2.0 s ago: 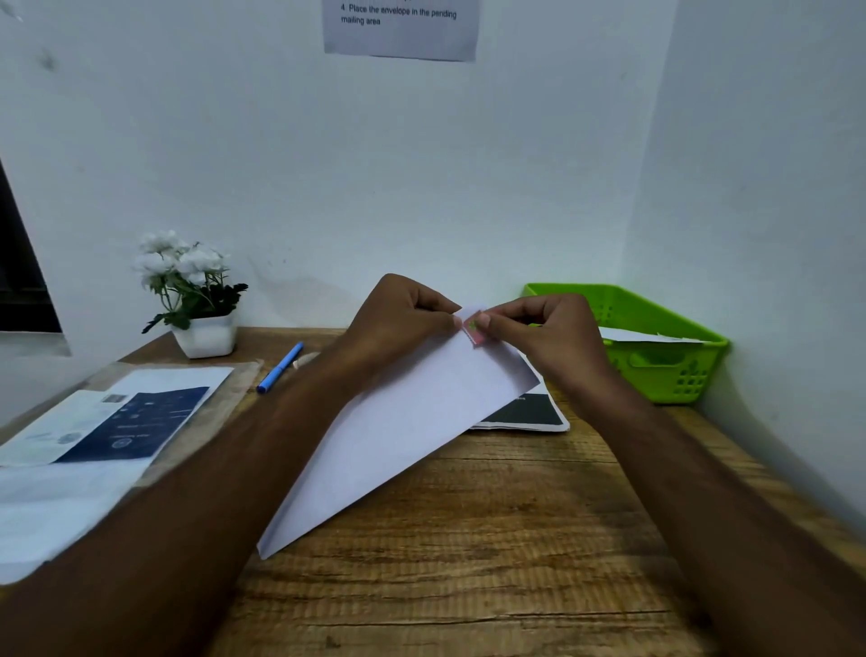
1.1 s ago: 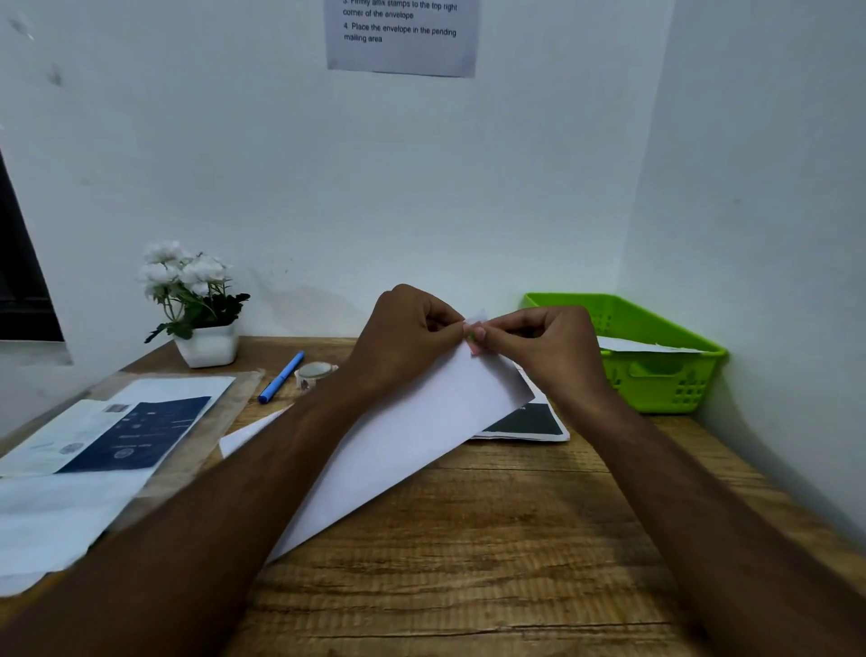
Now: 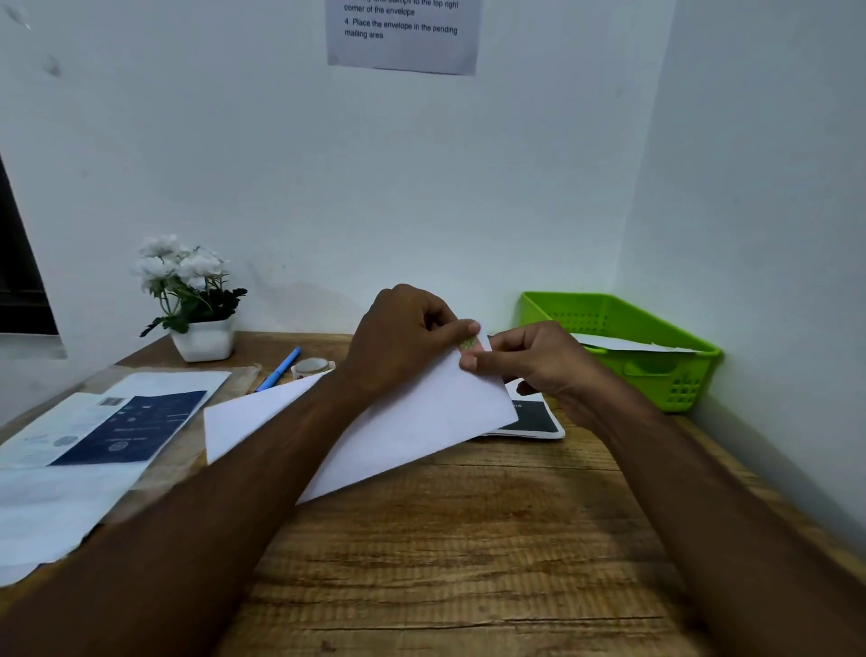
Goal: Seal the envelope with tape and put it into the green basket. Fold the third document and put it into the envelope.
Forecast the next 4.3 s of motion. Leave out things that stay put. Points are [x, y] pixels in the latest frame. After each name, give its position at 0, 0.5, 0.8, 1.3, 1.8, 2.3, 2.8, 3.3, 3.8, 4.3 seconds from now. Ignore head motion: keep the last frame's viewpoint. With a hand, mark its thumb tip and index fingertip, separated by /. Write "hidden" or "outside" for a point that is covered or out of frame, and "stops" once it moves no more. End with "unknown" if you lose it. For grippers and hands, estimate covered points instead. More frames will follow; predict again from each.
white envelope with pink stamp: [379, 423] [360, 420] [360, 416] [406, 302] [438, 249] [502, 277] [659, 318] [645, 335] [630, 341] [637, 344]
small pink stamp: [471, 348] [469, 360] [468, 368] [512, 303] [513, 326] [570, 312] [696, 337] hidden hidden hidden
printed document headed 2400: [528, 404] [528, 404] [528, 404] [528, 404] [528, 404] [528, 404] [528, 404] [528, 404] [528, 404] [484, 393]
left hand: [476, 322]/[461, 338] [470, 345]/[467, 350] [466, 344]/[465, 352] [449, 310]/[455, 283] [431, 303]/[438, 304] [519, 336]/[481, 291] [662, 363]/[632, 352] [636, 343]/[612, 353] [604, 355]/[590, 334] [443, 390]/[427, 384]
right hand: [463, 361]/[469, 364] [460, 375]/[457, 377] [469, 386]/[460, 389] [504, 311]/[494, 304] [508, 316]/[502, 322] [580, 300]/[561, 310] [717, 327]/[689, 319] [702, 338]/[703, 318] [681, 318]/[693, 322] [477, 427]/[484, 402]

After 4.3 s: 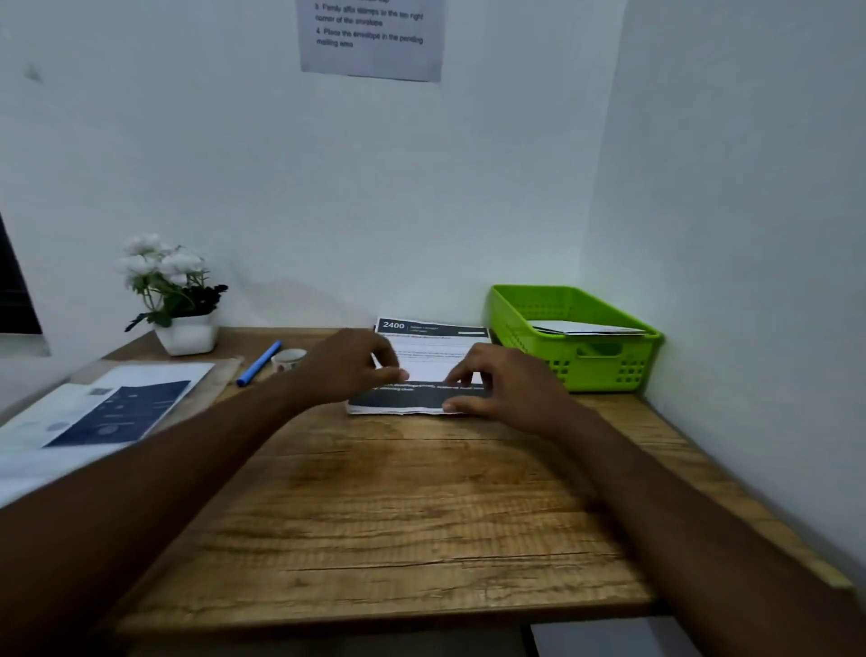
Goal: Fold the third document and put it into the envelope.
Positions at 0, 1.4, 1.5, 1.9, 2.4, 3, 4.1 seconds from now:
printed document headed 2400: [428, 362] [423, 357] [424, 357] [419, 357] [391, 373] [348, 460] [392, 447]
left hand: [411, 373]/[398, 369] [374, 380]/[379, 376] [374, 379]/[379, 376] [364, 379]/[365, 377] [309, 389]/[310, 380] [237, 570]/[250, 555] [319, 392]/[306, 386]
right hand: [441, 404]/[447, 383] [462, 389]/[465, 388] [465, 391]/[465, 389] [473, 389]/[474, 381] [476, 394]/[473, 387] [471, 547]/[437, 507] [429, 391]/[443, 355]

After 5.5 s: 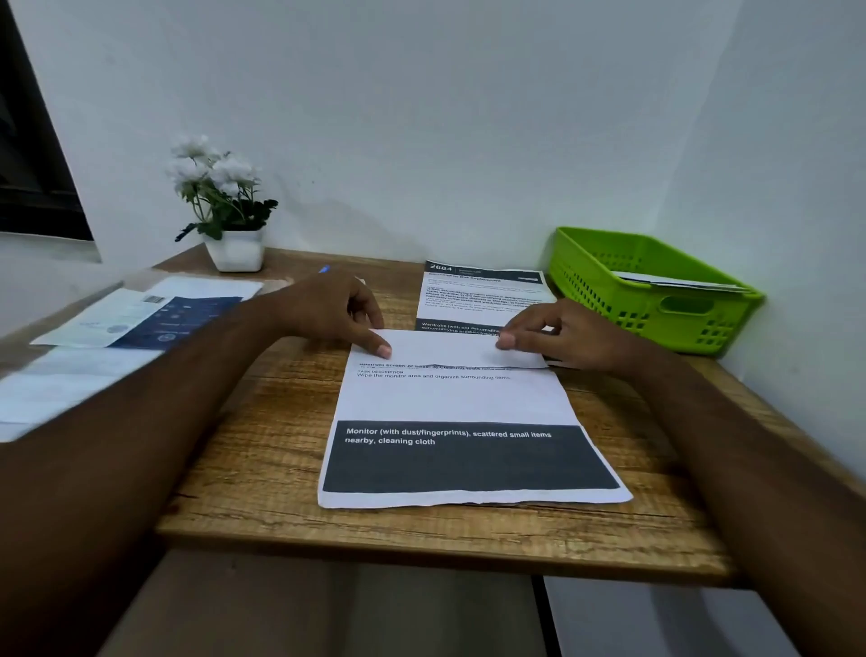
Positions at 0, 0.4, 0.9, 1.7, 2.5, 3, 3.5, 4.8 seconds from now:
printed document headed 2400: [460, 404] [464, 403] [456, 384] [451, 402] [450, 383] [445, 367] [448, 384] [446, 399]
left hand: [391, 351]/[383, 334] [386, 350]/[382, 320] [378, 333]/[376, 312] [375, 354]/[389, 352] [395, 361]/[394, 336] [370, 340]/[365, 324] [380, 393]/[381, 370] [357, 397]/[371, 371]
right hand: [500, 346]/[500, 348] [495, 367]/[490, 308] [509, 347]/[517, 334] [495, 360]/[494, 365] [490, 372]/[499, 344] [500, 365]/[503, 349] [501, 392]/[493, 376] [546, 433]/[508, 379]

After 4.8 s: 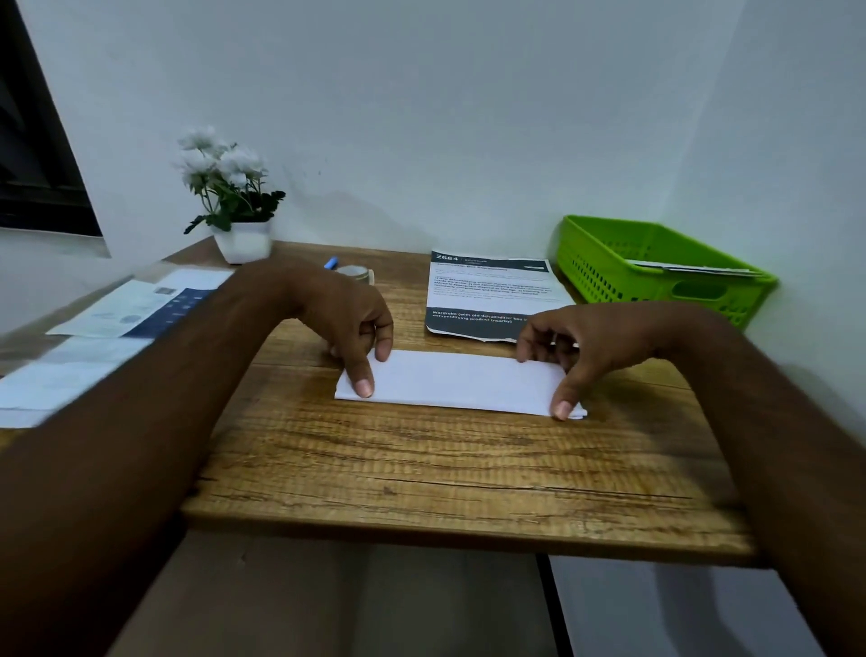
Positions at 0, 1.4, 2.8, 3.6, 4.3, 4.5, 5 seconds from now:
white envelope with handwriting: hidden hidden [74, 356] outside [360, 258] [363, 261] [374, 262]
clear plastic packet of envelopes: [138, 321] [138, 321] [139, 302] [90, 301] [140, 316] stops
left hand: [370, 384]/[382, 358] [426, 341]/[417, 337] [59, 284]/[74, 280] [46, 254]/[67, 247] [155, 340]/[198, 273] [229, 246]/[230, 213] [354, 233]/[303, 120]
right hand: [560, 417]/[519, 365] [457, 344]/[459, 343] [85, 390]/[96, 366] [77, 329]/[45, 298] [575, 309]/[524, 259] [538, 284]/[506, 261] [481, 231]/[459, 227]

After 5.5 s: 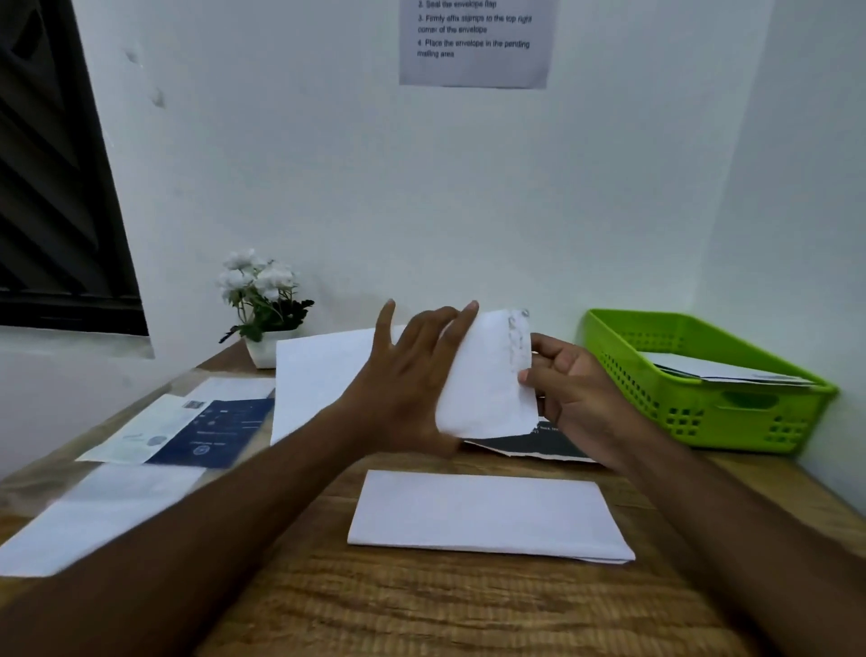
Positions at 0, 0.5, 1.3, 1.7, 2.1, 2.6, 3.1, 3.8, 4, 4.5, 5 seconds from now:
printed document headed 2400: [487, 513] [487, 513] [487, 513] [485, 518] [524, 401] [539, 414] [520, 428] [493, 383] [492, 376] [498, 378] [507, 394]
white envelope with handwriting: [403, 379] [398, 390] [416, 377] [340, 341] [323, 335] [348, 358] [369, 392] [346, 370] [345, 369] [355, 371] [366, 373]
left hand: [468, 444]/[466, 308] [464, 453]/[465, 318] [456, 429]/[472, 315] [396, 395]/[394, 284] [383, 379]/[368, 277] [388, 421]/[409, 307] [410, 454]/[448, 347] [390, 420]/[408, 313] [392, 423]/[408, 307] [405, 433]/[418, 309] [429, 441]/[435, 307]
right hand: [514, 376]/[497, 346] [497, 390]/[493, 359] [506, 375]/[501, 368] [490, 536]/[459, 459] [528, 387]/[528, 388] [532, 392]/[515, 374] [536, 391]/[544, 362] [574, 399]/[575, 377] [572, 379]/[577, 366] [548, 377]/[549, 359] [516, 381]/[520, 362]

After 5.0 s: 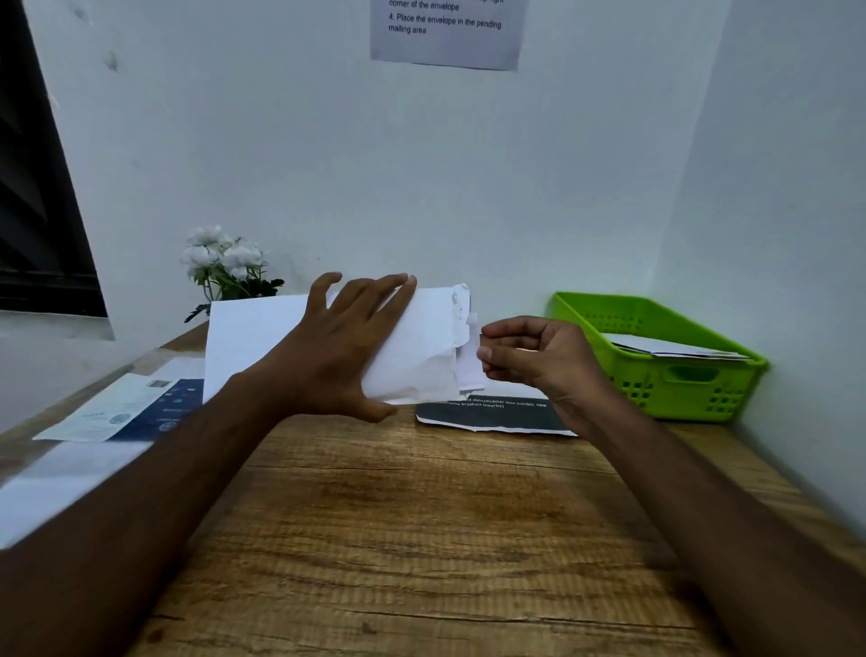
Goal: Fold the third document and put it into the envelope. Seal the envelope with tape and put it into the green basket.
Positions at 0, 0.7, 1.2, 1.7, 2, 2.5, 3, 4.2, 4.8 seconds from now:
white envelope with handwriting: [336, 348] [335, 354] [353, 350] [361, 353] [389, 324] [452, 280] [439, 282] [460, 449] [459, 487]
left hand: [397, 413]/[404, 284] [406, 410]/[437, 305] [411, 413]/[442, 308] [417, 416]/[453, 314] [418, 381]/[449, 302] [468, 331]/[474, 327] [411, 314]/[424, 308] [346, 428]/[369, 410] [343, 454]/[361, 432]
right hand: [481, 356]/[486, 337] [490, 323]/[482, 326] [471, 351]/[478, 328] [477, 336]/[475, 326] [485, 325]/[488, 323] [472, 338]/[476, 340] [484, 353]/[438, 320] [559, 423]/[543, 396] [558, 457]/[565, 443]

